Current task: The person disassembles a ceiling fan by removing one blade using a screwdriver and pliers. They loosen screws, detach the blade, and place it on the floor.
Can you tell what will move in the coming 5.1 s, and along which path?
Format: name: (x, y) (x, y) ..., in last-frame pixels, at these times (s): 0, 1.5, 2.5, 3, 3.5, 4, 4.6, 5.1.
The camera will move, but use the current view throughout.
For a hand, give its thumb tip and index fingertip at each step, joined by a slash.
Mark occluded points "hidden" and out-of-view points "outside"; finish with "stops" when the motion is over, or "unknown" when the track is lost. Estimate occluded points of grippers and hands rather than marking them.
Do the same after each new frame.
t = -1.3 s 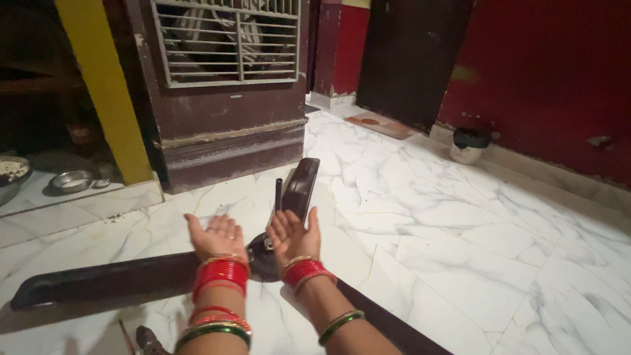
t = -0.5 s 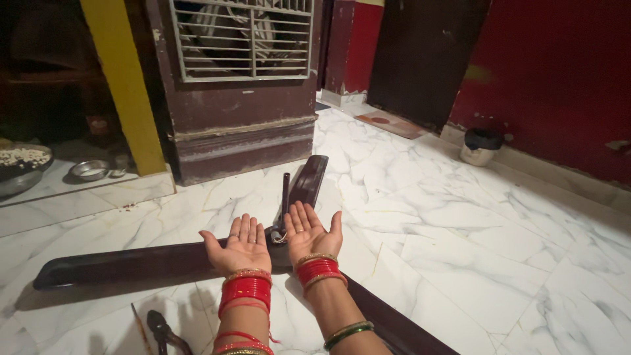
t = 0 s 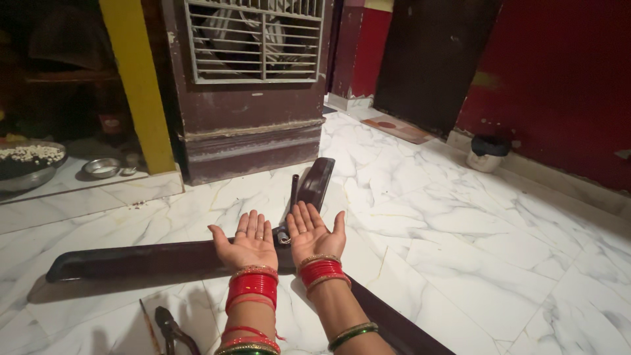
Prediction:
dark brown three-blade ceiling fan: (284, 251) (284, 251) (284, 251) (284, 251) (284, 251) (284, 251) (263, 240) (264, 243)
left hand: (209, 227)/(247, 214) (170, 220)/(215, 207) (222, 235)/(225, 240) (239, 297)/(231, 282) (228, 302)/(224, 286) (228, 309)/(231, 288) (205, 317)/(196, 295) (197, 312)/(189, 284)
right hand: (344, 212)/(307, 203) (311, 205)/(272, 197) (278, 220)/(261, 220) (299, 286)/(306, 270) (310, 298)/(318, 273) (312, 301)/(321, 275) stops

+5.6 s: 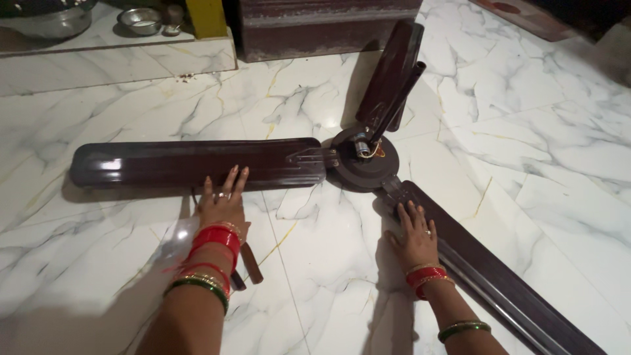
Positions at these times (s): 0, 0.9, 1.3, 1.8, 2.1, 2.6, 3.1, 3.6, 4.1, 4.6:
dark brown three-blade ceiling fan: (363, 160) (348, 160) (327, 166) (326, 165) (326, 165) (326, 165) (326, 165) (326, 165) (326, 165) (338, 170)
green-handled screwdriver with orange shaft: (203, 224) (203, 224) (203, 224) (203, 224) (208, 216) (257, 260) (265, 247) (328, 210) (398, 158) (431, 181)
brown-handled pliers: (248, 260) (248, 260) (248, 260) (248, 260) (226, 244) (254, 250) (318, 296) (421, 283) (493, 178) (467, 181)
left hand: (248, 226)/(234, 193) (258, 215)/(237, 195) (218, 240)/(208, 212) (239, 226)/(198, 230) (243, 235)/(212, 236) (267, 250)/(251, 258) (283, 253)/(277, 266) (354, 214)/(347, 228) (452, 176)/(407, 190) (355, 204)/(338, 174)
right hand: (387, 234)/(401, 204) (373, 233)/(389, 198) (350, 239)/(364, 201) (278, 250)/(286, 214) (285, 268)/(288, 233) (294, 276)/(294, 240) (296, 255)/(292, 252) (363, 284)/(358, 207) (430, 216)/(435, 173) (443, 208)/(449, 186)

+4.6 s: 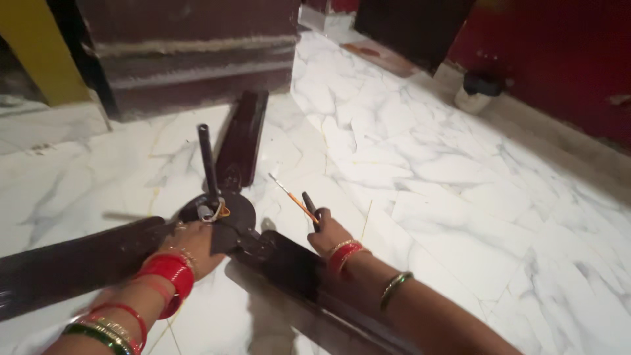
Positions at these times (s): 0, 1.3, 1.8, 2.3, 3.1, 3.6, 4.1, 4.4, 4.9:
dark brown three-blade ceiling fan: (218, 219) (208, 229) (211, 248) (207, 272) (220, 269) (208, 271) (205, 274) (212, 271) (216, 271)
green-handled screwdriver with orange shaft: (307, 211) (318, 236) (334, 258) (316, 284) (247, 321) (209, 340) (197, 347) (189, 339) (186, 314)
brown-handled pliers: (314, 212) (314, 220) (324, 233) (330, 237) stops
left hand: (224, 254)/(207, 226) (162, 284)/(153, 238) (166, 309)/(154, 262) (159, 346)/(146, 298) (153, 346)/(146, 296) outside/(134, 319) outside/(137, 319) (158, 354)/(159, 291) outside/(169, 282)
right hand: (313, 236)/(318, 214) (335, 242)/(322, 219) (352, 265)/(339, 247) (330, 281)/(324, 262) (271, 304)/(255, 280) (234, 312)/(222, 293) (228, 317)/(215, 299) (222, 313)/(212, 295) (221, 304)/(216, 293)

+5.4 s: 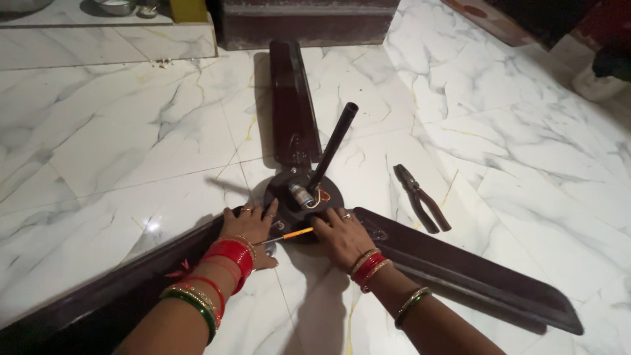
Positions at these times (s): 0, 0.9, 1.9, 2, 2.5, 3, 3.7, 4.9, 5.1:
dark brown three-blade ceiling fan: (305, 200) (302, 205) (303, 206) (302, 207) (306, 206) (311, 212) (313, 215) (308, 215) (302, 212)
green-handled screwdriver with orange shaft: (303, 232) (388, 235) (417, 236) (427, 237) (414, 250) (467, 284) (442, 265) stops
left hand: (272, 266)/(273, 200) (270, 267)/(269, 202) (264, 273)/(245, 205) (265, 273)/(246, 205) (266, 261)/(255, 197) (341, 189)/(311, 133) (356, 147)/(325, 135) (331, 187)/(300, 148) (303, 215)/(268, 168)
right hand: (324, 235)/(315, 220) (393, 260)/(398, 236) (411, 266)/(424, 243) (429, 249)/(431, 236) (420, 263)/(420, 247) (402, 255)/(408, 233) (340, 252)/(338, 219) (368, 255)/(370, 222) (412, 244)/(417, 226)

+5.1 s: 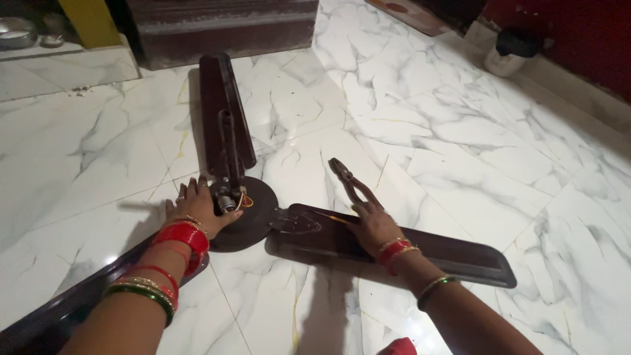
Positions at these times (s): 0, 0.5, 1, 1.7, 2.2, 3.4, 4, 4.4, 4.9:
green-handled screwdriver with orange shaft: (343, 221) (350, 226) (349, 228) (352, 228) (348, 216) (324, 216) (339, 199) (329, 196) (317, 201)
left hand: (242, 215)/(201, 176) (229, 248)/(194, 203) (220, 255)/(198, 202) (220, 251)/(203, 203) (237, 249)/(194, 198) (255, 244)/(210, 200) stops
right hand: (350, 224)/(353, 208) (365, 239)/(361, 229) (364, 240)/(354, 225) (367, 239)/(361, 227) (348, 248)/(353, 216) (333, 219)/(329, 214) (366, 206)/(362, 199) (352, 197)/(349, 189) (335, 203)/(335, 198)

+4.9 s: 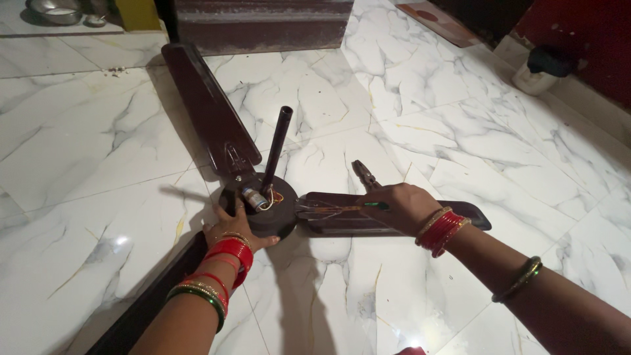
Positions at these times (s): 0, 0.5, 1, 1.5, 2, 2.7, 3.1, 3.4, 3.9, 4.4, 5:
green-handled screwdriver with orange shaft: (347, 208) (348, 212) (347, 213) (341, 212) (322, 199) (336, 198) (340, 202) (331, 207) (340, 210) (327, 207) (337, 203)
right hand: (366, 212)/(364, 207) (368, 214)/(364, 210) (367, 216)/(365, 211) (361, 210)/(361, 209) (324, 198)/(352, 182) (351, 198)/(359, 194) (348, 200)/(368, 165) (348, 203)/(358, 200) (348, 203)/(370, 214) (345, 205)/(347, 200) (367, 204)/(365, 203)

